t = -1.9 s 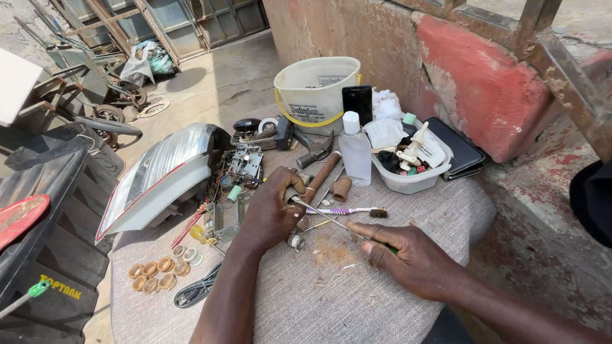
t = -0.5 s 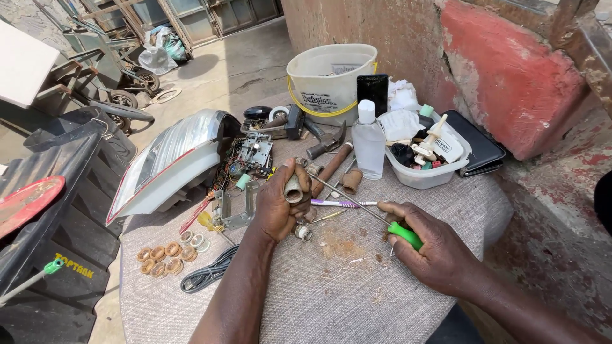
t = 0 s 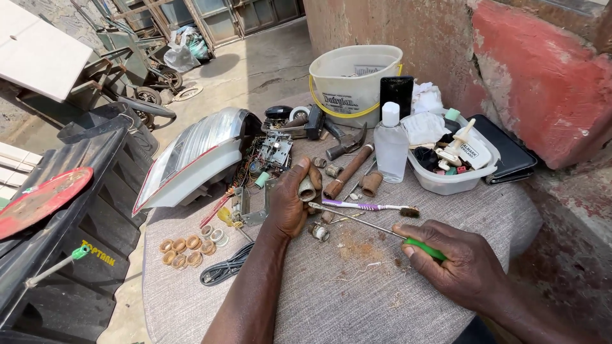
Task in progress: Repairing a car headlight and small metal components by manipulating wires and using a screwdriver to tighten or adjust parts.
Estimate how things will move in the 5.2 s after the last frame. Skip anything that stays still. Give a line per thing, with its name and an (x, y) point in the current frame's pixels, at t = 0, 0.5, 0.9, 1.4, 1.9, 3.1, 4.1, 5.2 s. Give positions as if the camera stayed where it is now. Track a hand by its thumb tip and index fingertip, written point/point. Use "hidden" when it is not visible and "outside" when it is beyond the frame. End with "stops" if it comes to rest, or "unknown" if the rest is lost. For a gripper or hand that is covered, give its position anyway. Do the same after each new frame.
grey metal pipe coupling: (306, 189) (319, 190) (327, 192) (292, 185) (288, 179) (306, 191) (323, 200) (323, 198)
left hand: (304, 158)/(318, 184) (322, 165)/(314, 191) (318, 162)/(336, 185) (276, 151)/(303, 180) (261, 151)/(300, 174) (295, 154)/(312, 184) (304, 159)/(330, 199) (298, 159)/(329, 194)
right hand: (409, 252)/(397, 224) (402, 249)/(390, 225) (415, 243)/(402, 227) (416, 252)/(411, 221) (412, 254)/(396, 227) (401, 271)/(383, 235) (407, 265)/(382, 239) (397, 280)/(382, 241)

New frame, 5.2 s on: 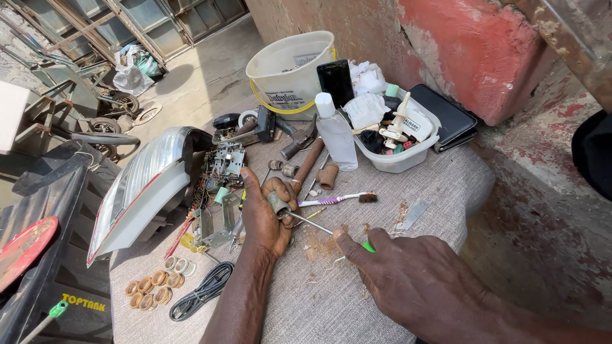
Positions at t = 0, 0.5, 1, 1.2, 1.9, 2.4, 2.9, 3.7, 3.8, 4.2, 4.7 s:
green-handled screwdriver: (337, 235) (329, 239) (328, 229) (329, 238) (322, 243) (327, 232) (323, 250) (327, 228) (325, 232) (320, 247) (313, 243)
grey metal pipe coupling: (277, 204) (267, 205) (263, 200) (268, 203) (251, 201) (265, 202) (250, 205) (257, 200) (257, 203) (248, 203) (254, 204)
left hand: (242, 170)/(282, 199) (233, 174)/(272, 203) (220, 174)/(266, 193) (228, 175)/(273, 197) (214, 173)/(254, 194) (222, 176)/(268, 196) (219, 171)/(252, 197) (213, 173)/(257, 194) (213, 175)/(257, 197) (204, 177)/(248, 200) (210, 179)/(254, 199)
right hand: (362, 271)/(341, 235) (352, 261)/(329, 240) (368, 265)/(339, 236) (377, 276)/(337, 241) (343, 253)/(321, 233) (357, 268)/(332, 234) (346, 258)/(316, 243) (362, 259)/(335, 231) (357, 265)/(332, 235) (340, 262)/(314, 246) (335, 271)/(317, 241)

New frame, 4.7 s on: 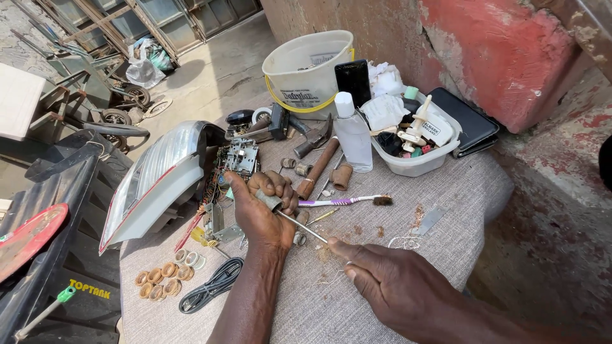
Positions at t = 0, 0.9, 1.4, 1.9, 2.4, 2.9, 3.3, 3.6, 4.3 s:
green-handled screwdriver: (327, 242) (341, 235) (351, 234) (339, 237) (354, 219) (384, 189) (380, 196) (380, 198) (377, 192)
grey metal pipe coupling: (269, 200) (284, 203) (289, 187) (274, 198) (267, 188) (323, 191) (345, 221) (345, 214) (313, 196)
left hand: (227, 173)/(269, 196) (248, 172)/(285, 197) (261, 161)/(301, 178) (249, 162)/(276, 186) (262, 166)/(266, 174) (347, 208)/(334, 186) (361, 238)/(362, 219) (354, 230)/(360, 199) (325, 209)/(330, 186)
right hand: (349, 271)/(331, 241) (361, 262)/(339, 233) (364, 250)/(342, 220) (358, 259)/(340, 233) (368, 245)/(351, 214) (399, 226)/(394, 194) (395, 231)/(390, 199) (396, 233)/(391, 204) (404, 220)/(390, 197)

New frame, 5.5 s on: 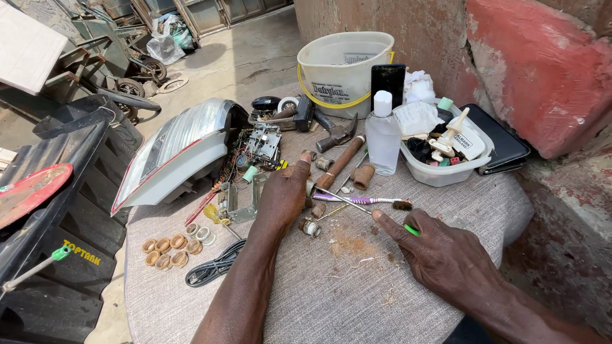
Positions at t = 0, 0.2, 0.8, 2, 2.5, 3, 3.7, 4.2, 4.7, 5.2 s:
green-handled screwdriver: (371, 214) (367, 218) (374, 235) (373, 236) (367, 224) (370, 229) (359, 236) (370, 224) (359, 237) (368, 220)
grey metal pipe coupling: (309, 189) (310, 191) (313, 194) (312, 194) (313, 192) (312, 180) (298, 183) (303, 187) (302, 193) (304, 186)
left hand: (307, 154)/(296, 192) (307, 159)/(293, 189) (316, 156)/(322, 193) (313, 153)/(321, 190) (310, 153)/(322, 191) (299, 146)/(317, 168) (276, 149)/(302, 176) (279, 144)/(302, 176) (263, 153)/(296, 185) (291, 151)/(301, 150)
right hand: (404, 249)/(378, 218) (399, 256)/(373, 220) (394, 247)/(364, 231) (390, 251)/(360, 230) (390, 252)/(369, 216) (387, 245)/(365, 218) (378, 259)/(361, 229) (393, 246)/(376, 217) (382, 262)/(361, 229) (390, 249)/(376, 209)

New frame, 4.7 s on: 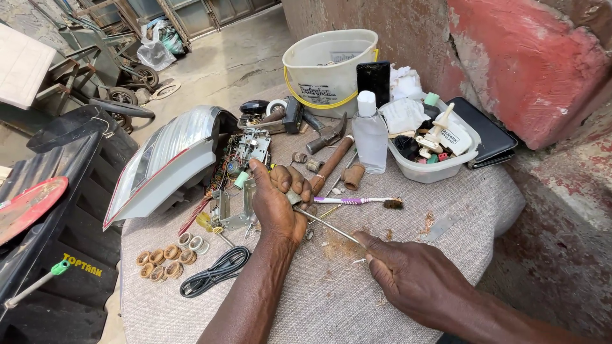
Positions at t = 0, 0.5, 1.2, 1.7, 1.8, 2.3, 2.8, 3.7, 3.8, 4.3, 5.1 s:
green-handled screwdriver: (352, 239) (361, 221) (358, 233) (364, 247) (359, 237) (369, 245) (388, 196) (401, 182) (402, 183) (403, 186) (392, 204)
grey metal pipe coupling: (292, 198) (295, 191) (294, 200) (285, 203) (292, 194) (284, 203) (291, 187) (356, 220) (354, 219) (336, 199) (303, 182)
left hand: (250, 160)/(285, 191) (279, 157)/(290, 154) (267, 152)/(305, 168) (237, 160)/(293, 165) (250, 150)/(301, 158) (238, 164)/(296, 179) (285, 152)/(285, 159) (357, 231)/(381, 210) (352, 231)/(377, 204) (345, 203)/(355, 183) (329, 167)/(327, 169)
right hand: (375, 263)/(354, 231) (384, 248)/(368, 209) (379, 253)/(357, 223) (369, 256)/(344, 242) (371, 250)/(348, 228) (378, 254)/(357, 236) (407, 217)/(399, 195) (420, 206)/(411, 184) (421, 208)/(410, 182) (423, 211)/(406, 196) (410, 225)/(398, 202)

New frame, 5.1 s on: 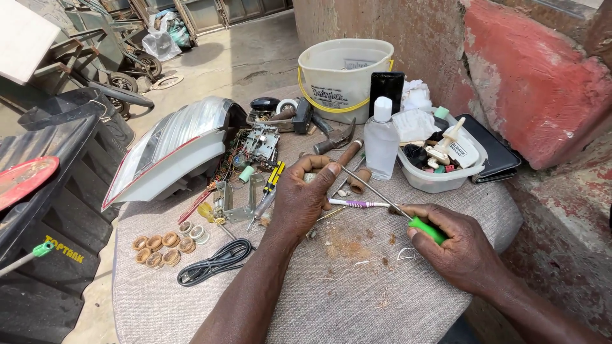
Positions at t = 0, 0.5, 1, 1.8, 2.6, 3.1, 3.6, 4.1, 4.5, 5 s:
green-handled screwdriver: (396, 207) (392, 205) (379, 233) (355, 256) stops
grey metal pipe coupling: (311, 179) (309, 178) (282, 170) (257, 161) (268, 157) (265, 166) stops
short threaded pipe nipple with white tape: (311, 232) (311, 232) (311, 232) (302, 226) (295, 135) (290, 144) (279, 155) (274, 162) stops
left hand: (338, 166)/(335, 168) (334, 166)/(339, 171) (281, 150)/(288, 150) (265, 143)/(274, 138) (255, 135)/(284, 141) (250, 141)/(271, 162) (254, 143)/(272, 164) (247, 139)/(266, 164) (244, 137)/(263, 163) (244, 135)/(262, 161)
right hand: (411, 230)/(400, 208) (413, 230)/(401, 209) (399, 247)/(389, 234) (302, 238)/(306, 223) (297, 127)/(286, 121) (292, 144)/(285, 130) (282, 155)/(274, 142) (275, 161)/(268, 149) (271, 153)/(270, 150) (275, 148)/(291, 167)

